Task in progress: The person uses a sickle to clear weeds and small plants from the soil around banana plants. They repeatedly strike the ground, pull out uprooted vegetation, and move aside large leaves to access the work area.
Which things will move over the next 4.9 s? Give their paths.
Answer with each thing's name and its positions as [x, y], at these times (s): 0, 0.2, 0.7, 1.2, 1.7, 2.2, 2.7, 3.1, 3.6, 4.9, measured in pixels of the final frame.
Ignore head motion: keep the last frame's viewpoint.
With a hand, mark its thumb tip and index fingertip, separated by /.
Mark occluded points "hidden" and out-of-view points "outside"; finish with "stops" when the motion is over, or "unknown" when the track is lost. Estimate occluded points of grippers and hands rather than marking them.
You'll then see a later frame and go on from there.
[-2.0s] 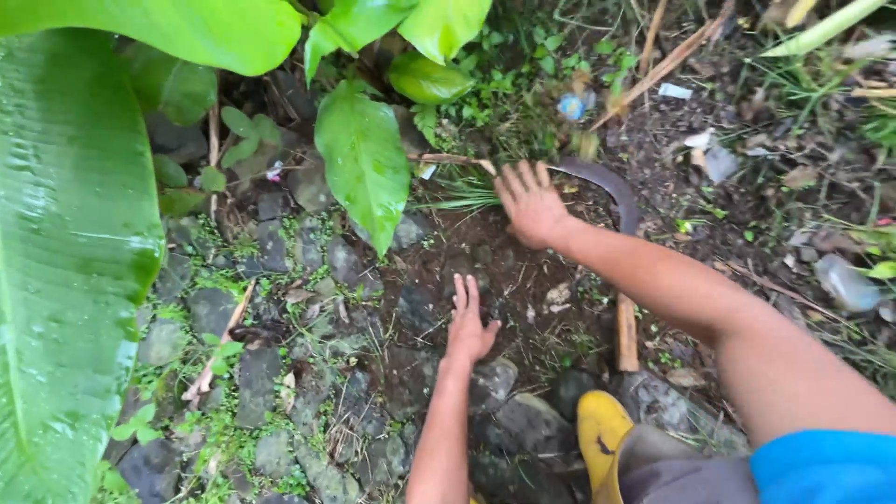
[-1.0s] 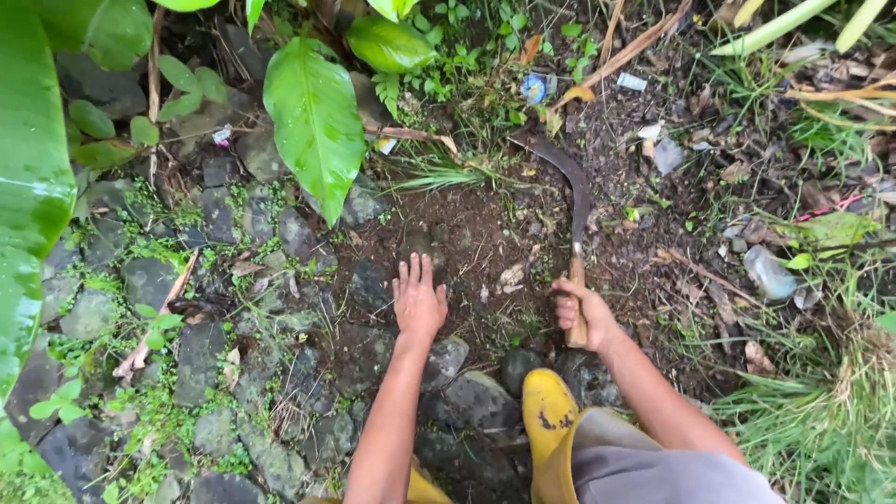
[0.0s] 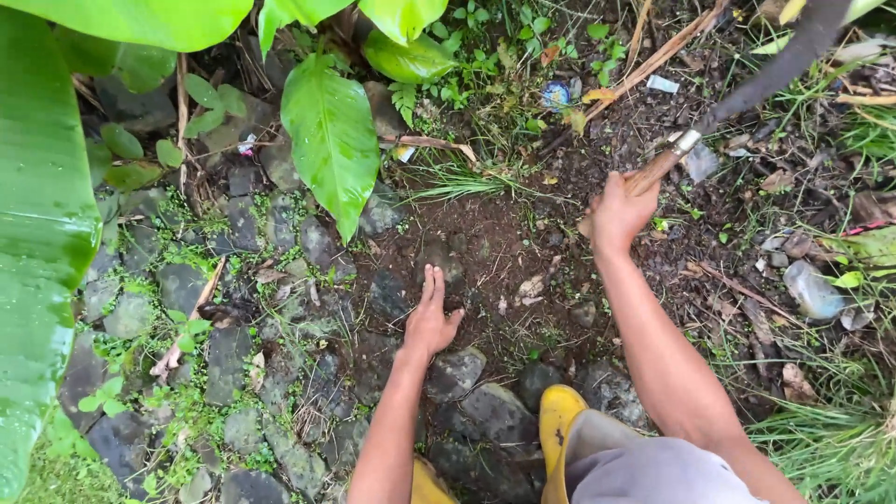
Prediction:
sickle with wooden handle: [742, 101] [560, 168] [644, 97] [578, 174] [554, 191] [634, 154] [622, 169] [599, 192] [643, 172] [614, 139]
small blue and white plastic cup: [557, 95] [552, 94] [501, 73] stops
right hand: [615, 175]/[628, 175] [541, 254]/[545, 257] [579, 207]/[598, 191] [559, 266]/[567, 256] [549, 279]/[559, 263] [574, 249]/[589, 224] [571, 258]/[577, 254] [565, 279]/[570, 276] [583, 260]/[594, 251] [585, 227]/[587, 220]

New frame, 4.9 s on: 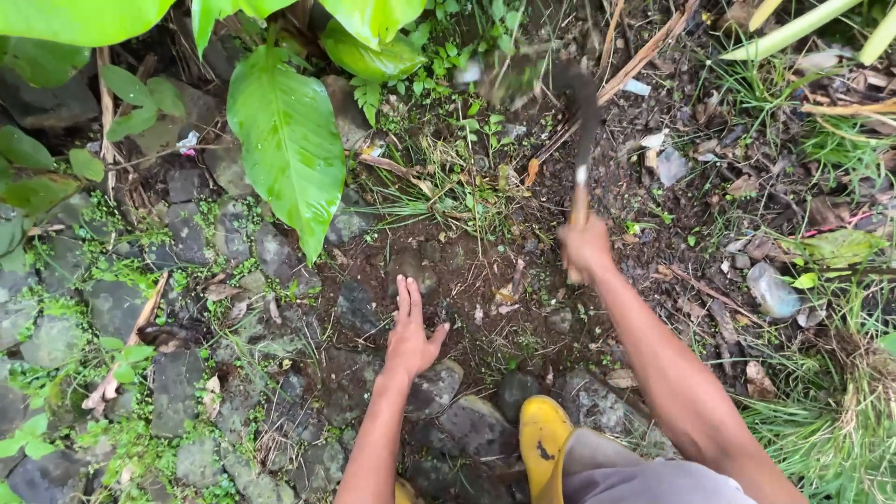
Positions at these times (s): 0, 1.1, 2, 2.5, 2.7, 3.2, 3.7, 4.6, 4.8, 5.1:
sickle with wooden handle: [587, 140] [555, 220] [555, 131] [544, 119] [544, 175] [539, 167] [529, 175] [503, 126] [496, 161] [486, 157]
small blue and white plastic cup: [468, 70] [397, 139] stops
right hand: [563, 236]/[565, 228] [547, 311]/[554, 301] [516, 227]/[534, 211] [522, 227]/[533, 213] [553, 269]/[555, 262] [544, 262]/[553, 247] [561, 268]/[562, 260] [509, 225]/[512, 213] [526, 255]/[532, 243] [518, 251]/[516, 233]

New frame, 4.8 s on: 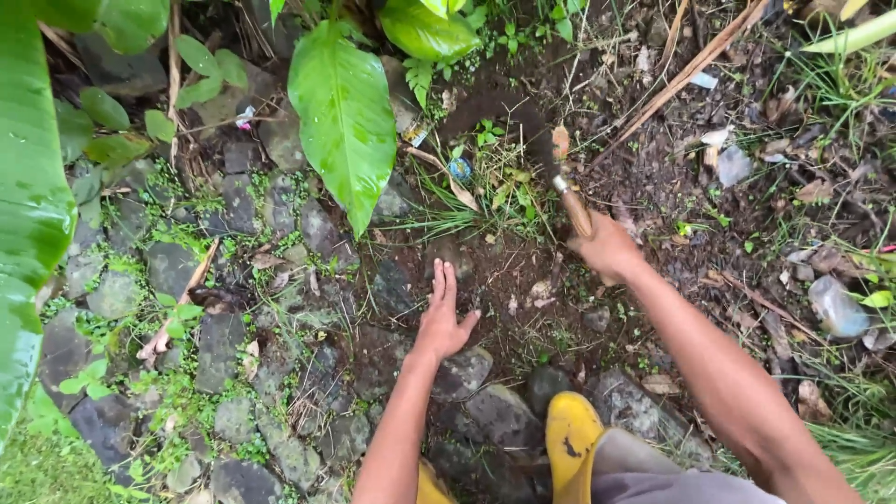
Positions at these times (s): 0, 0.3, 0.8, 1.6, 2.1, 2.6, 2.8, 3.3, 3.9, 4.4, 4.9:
sickle with wooden handle: [542, 151] [531, 146] [656, 186] stops
bunch of cut grass and weeds: [486, 203] [486, 203] [486, 203] [479, 170] [473, 208] [496, 218] [487, 229] [526, 272] [669, 289] outside outside
small blue and white plastic cup: [459, 168] [459, 168] [459, 168] hidden hidden hidden [494, 220] [535, 262] [714, 298] outside hidden
left hand: [481, 317]/[452, 265] [481, 316]/[452, 265] [482, 317]/[450, 266] [481, 317]/[449, 266] [481, 315]/[450, 263] [483, 317]/[453, 265] [482, 316]/[451, 265] [480, 319]/[449, 268] [629, 339]/[637, 316] outside [819, 468]/[851, 466]
right hand: [568, 248]/[575, 237] [560, 243]/[559, 225] [612, 276]/[622, 273] [454, 194]/[513, 153] [503, 208]/[503, 184] [525, 232]/[536, 193] [532, 241]/[532, 215] [564, 287]/[572, 249] [680, 328]/[709, 301] outside outside

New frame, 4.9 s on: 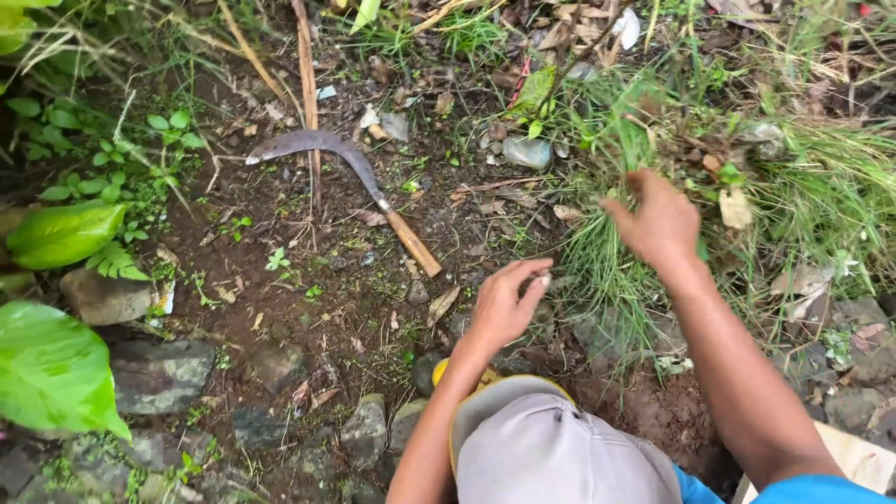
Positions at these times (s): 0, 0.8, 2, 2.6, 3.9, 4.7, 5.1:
sickle with wooden handle: [368, 179] [368, 182] [376, 200] [368, 216] [382, 237] [355, 214] [341, 174]
left hand: [542, 283]/[554, 264] [336, 348]/[335, 346] [283, 363]/[287, 366] [248, 343]/[253, 346] [287, 291]/[296, 299] [235, 317]/[220, 313] [233, 292]/[235, 292]
right hand: [598, 198]/[628, 182] [405, 286]/[419, 248] [391, 296]/[401, 299] [414, 316]/[427, 313] [422, 321]/[435, 305] [399, 292]/[413, 271] [365, 254]/[387, 234]

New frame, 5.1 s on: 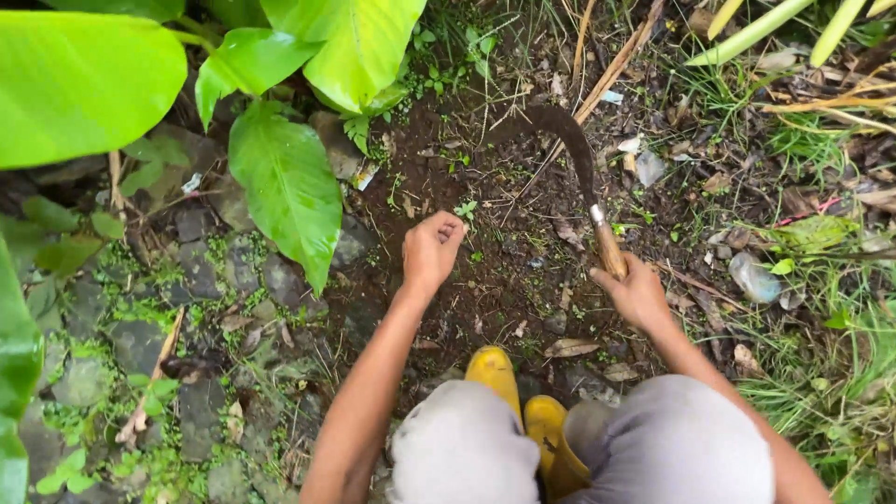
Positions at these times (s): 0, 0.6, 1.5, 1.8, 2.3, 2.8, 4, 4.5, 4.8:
sickle with wooden handle: [587, 182] [569, 141] [544, 177] [552, 172] [568, 107] [550, 135] [545, 128] [553, 116] [545, 134]
left hand: [463, 232]/[462, 231] [461, 206]/[464, 204] [428, 272]/[409, 261] [432, 275]/[414, 262] [439, 271]/[418, 261] [442, 279]/[418, 263] stops
right hand: [583, 278]/[604, 270] [590, 213]/[594, 238] [546, 236]/[535, 256] [550, 244]/[546, 250] [551, 191]/[555, 191] [540, 215]/[544, 212] [532, 207]/[536, 204] [537, 198]/[539, 193] [541, 217]/[543, 212]

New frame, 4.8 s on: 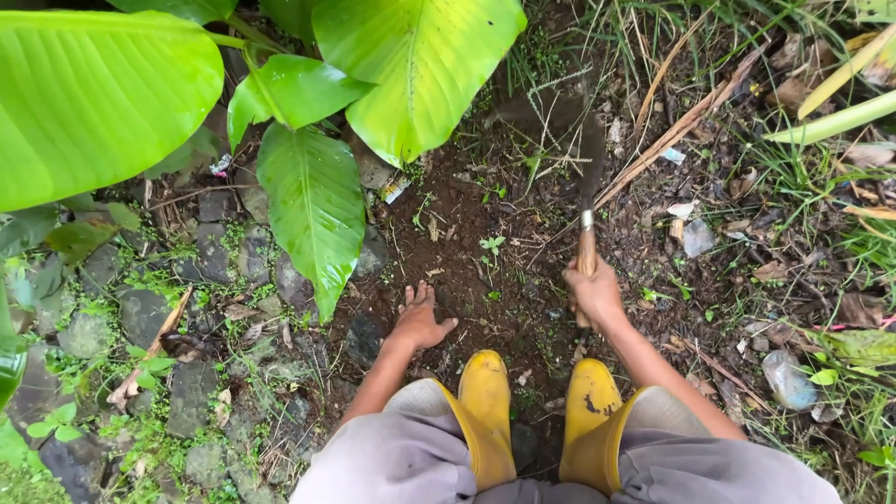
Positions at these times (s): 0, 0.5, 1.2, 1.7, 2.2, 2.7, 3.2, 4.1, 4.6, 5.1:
sickle with wooden handle: [591, 185] [604, 170] [604, 170] [604, 170] [602, 174] [594, 183] [585, 142] [540, 57] outside [532, 19]
large yellow-green leaf: [420, 67] [420, 67] [420, 67] [420, 67] outside outside [438, 7] [432, 41] [424, 20] [439, 7]
left hand: [456, 322]/[430, 291] [457, 321]/[430, 290] [465, 313]/[431, 282] [471, 277]/[458, 258] outside [395, 49]/[370, 28] [425, 116]/[423, 120] [401, 139]/[400, 115] [385, 104]/[379, 73] outside
right hand: [568, 274]/[572, 269] [582, 241]/[608, 227] [518, 167]/[520, 156] [557, 201]/[559, 181] [585, 238]/[600, 234] [584, 249]/[592, 239] [571, 199]/[584, 207] [545, 148]/[554, 127] [531, 107]/[541, 105] [543, 109]/[544, 106]

